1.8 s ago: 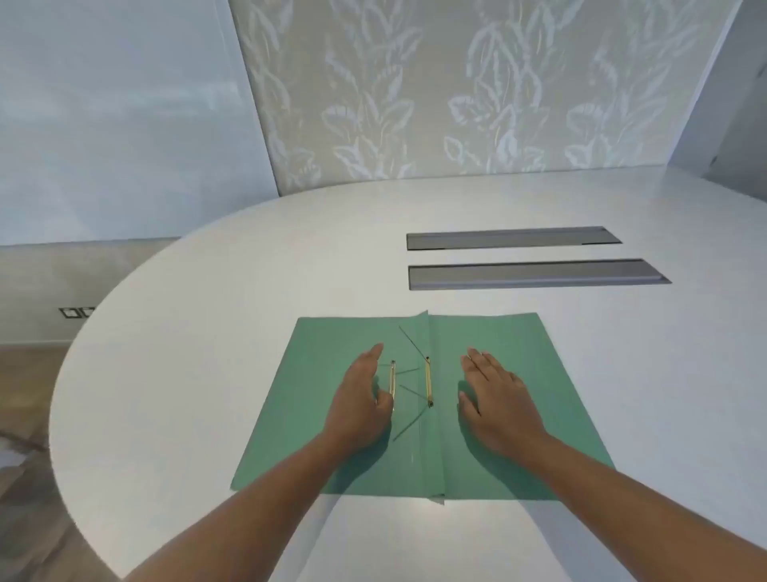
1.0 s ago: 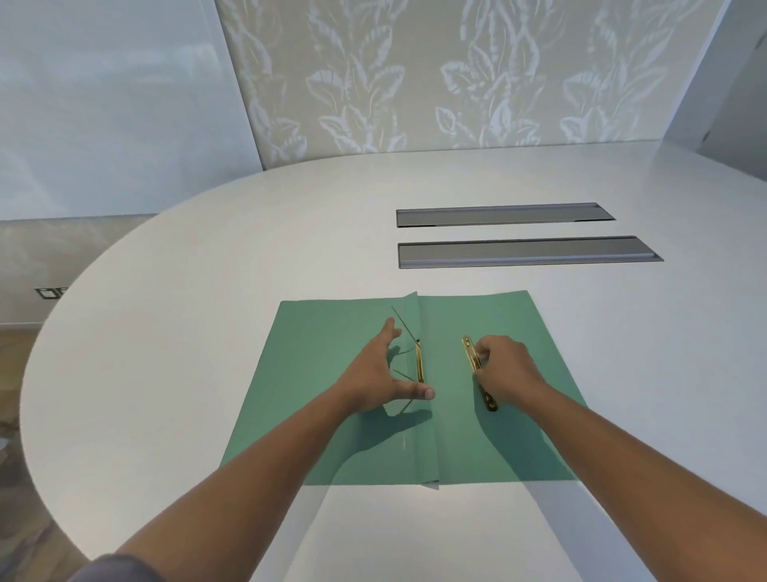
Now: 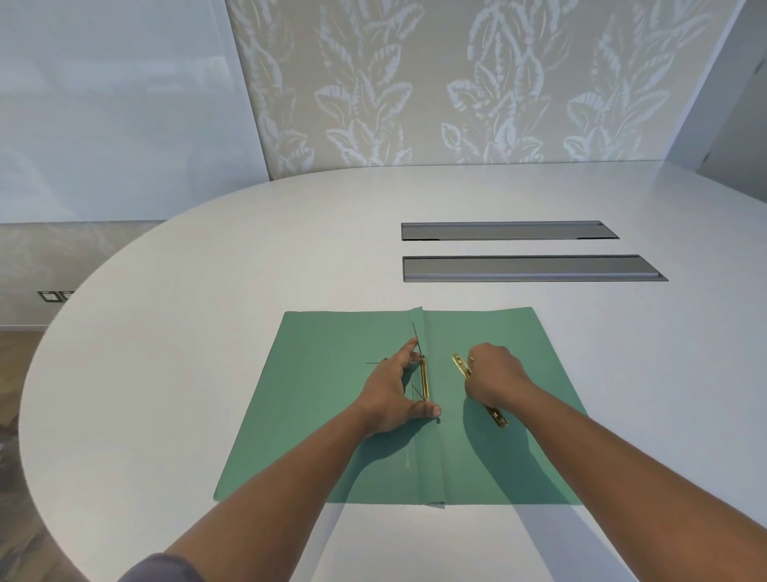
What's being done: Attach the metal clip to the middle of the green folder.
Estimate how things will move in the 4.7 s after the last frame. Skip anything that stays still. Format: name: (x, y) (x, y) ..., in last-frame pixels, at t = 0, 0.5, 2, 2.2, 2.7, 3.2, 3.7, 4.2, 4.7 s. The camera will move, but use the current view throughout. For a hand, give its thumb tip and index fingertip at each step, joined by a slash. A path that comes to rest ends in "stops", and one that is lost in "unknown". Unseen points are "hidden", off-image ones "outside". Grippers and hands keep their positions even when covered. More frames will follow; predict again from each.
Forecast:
gold metal clip bar: (476, 388) (478, 380) (445, 339) (444, 339) (439, 348) (430, 366) (433, 371) (437, 357) (432, 353)
left hand: (445, 413)/(412, 342) (445, 413)/(412, 343) (444, 411)/(421, 340) (443, 409)/(420, 340) (446, 409)/(421, 340) (434, 408)/(406, 344) (436, 401)/(406, 361) (427, 371)/(417, 395) (430, 376)/(420, 397)
right hand: (477, 384)/(474, 376) (476, 382)/(467, 364) (445, 346)/(437, 335) (445, 349)/(436, 335) (442, 360)/(434, 345) (443, 394)/(419, 363) (450, 397)/(444, 392) (450, 358)/(441, 354) (450, 353)/(443, 348)

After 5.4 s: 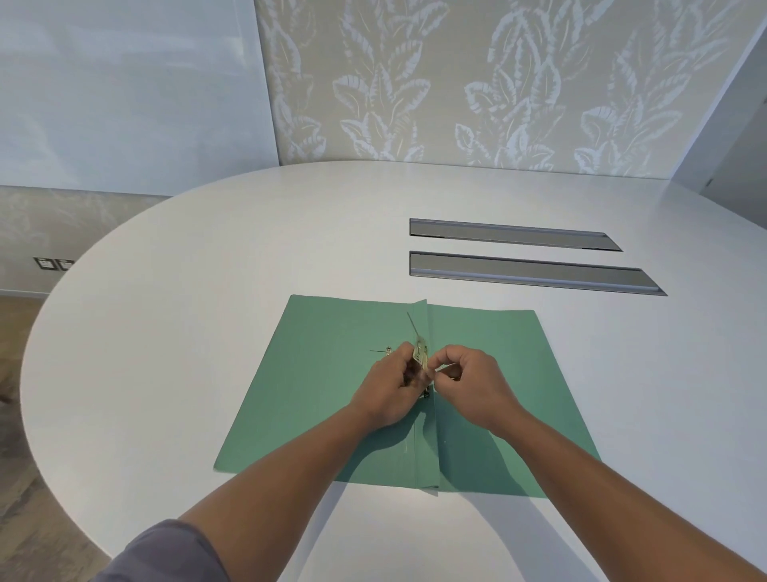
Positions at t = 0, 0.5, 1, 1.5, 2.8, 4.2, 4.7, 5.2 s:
left hand: (434, 369)/(416, 370) (405, 383)/(421, 372) (421, 374)/(425, 366) (426, 377)/(427, 362) stops
right hand: (436, 376)/(429, 374) (435, 374)/(427, 361) (430, 395)/(418, 379) (431, 398)/(431, 398) (443, 410)/(438, 424) (433, 428)/(431, 404) (431, 381)/(438, 381) (428, 340)/(427, 345)

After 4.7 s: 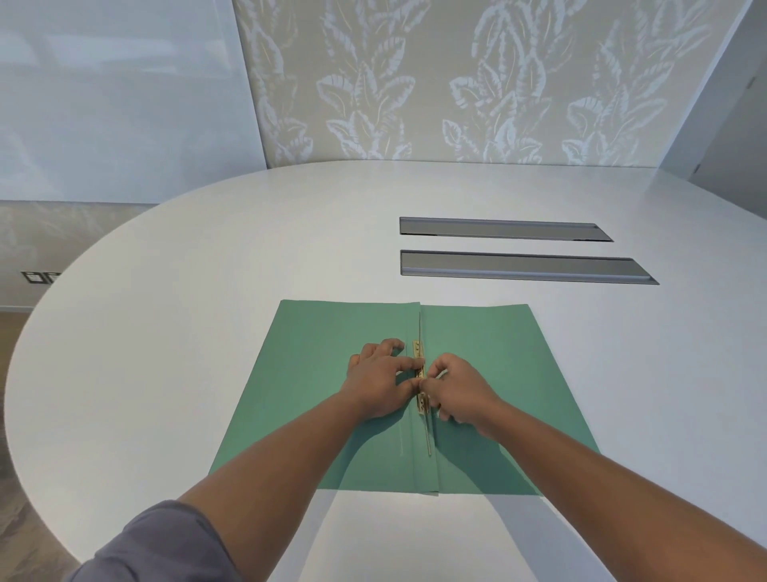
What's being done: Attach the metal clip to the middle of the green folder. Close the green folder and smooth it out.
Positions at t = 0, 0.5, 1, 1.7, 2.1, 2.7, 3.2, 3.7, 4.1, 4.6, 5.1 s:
left hand: (423, 378)/(422, 360) (424, 379)/(423, 362) (424, 378)/(422, 359) (424, 378)/(423, 359) (423, 379)/(422, 360) (423, 378)/(421, 358) (421, 375)/(420, 356) (369, 359)/(374, 350) (307, 374)/(276, 361) (285, 344)/(252, 328) (354, 249)/(360, 256)
right hand: (425, 381)/(432, 381) (421, 340)/(419, 344) (419, 338)/(419, 344) (420, 338)/(424, 340) (421, 339)/(425, 340) (424, 349)/(422, 340) (425, 381)/(423, 378) (431, 387)/(427, 363) (433, 389)/(428, 362) (430, 389)/(427, 363) (418, 386)/(412, 375)

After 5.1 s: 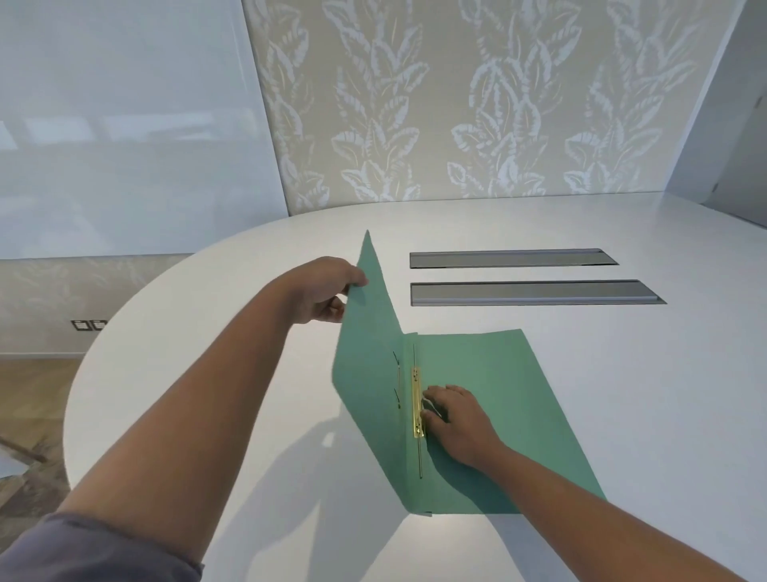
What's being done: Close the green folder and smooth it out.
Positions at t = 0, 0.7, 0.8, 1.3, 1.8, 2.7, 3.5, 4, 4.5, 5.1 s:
green folder: (425, 402) (495, 394) (495, 401) (478, 417) (475, 406) (426, 304) (363, 290) stops
left hand: (361, 283)/(366, 289) (451, 373)/(433, 352) (448, 380)/(425, 357) (410, 392)/(413, 384) (418, 385)/(404, 359) (379, 336)/(375, 329) (323, 299)/(316, 301) (335, 302)/(314, 293) (338, 299)/(324, 296) (337, 299)/(326, 296)
right hand: (426, 406)/(420, 397) (542, 345)/(518, 330) (547, 367)/(525, 355) (513, 422)/(525, 400) (505, 418)/(525, 392) (480, 341)/(477, 322) (407, 329)/(407, 298) (394, 316)/(392, 305) (398, 312)/(404, 309) (398, 310)/(405, 306)

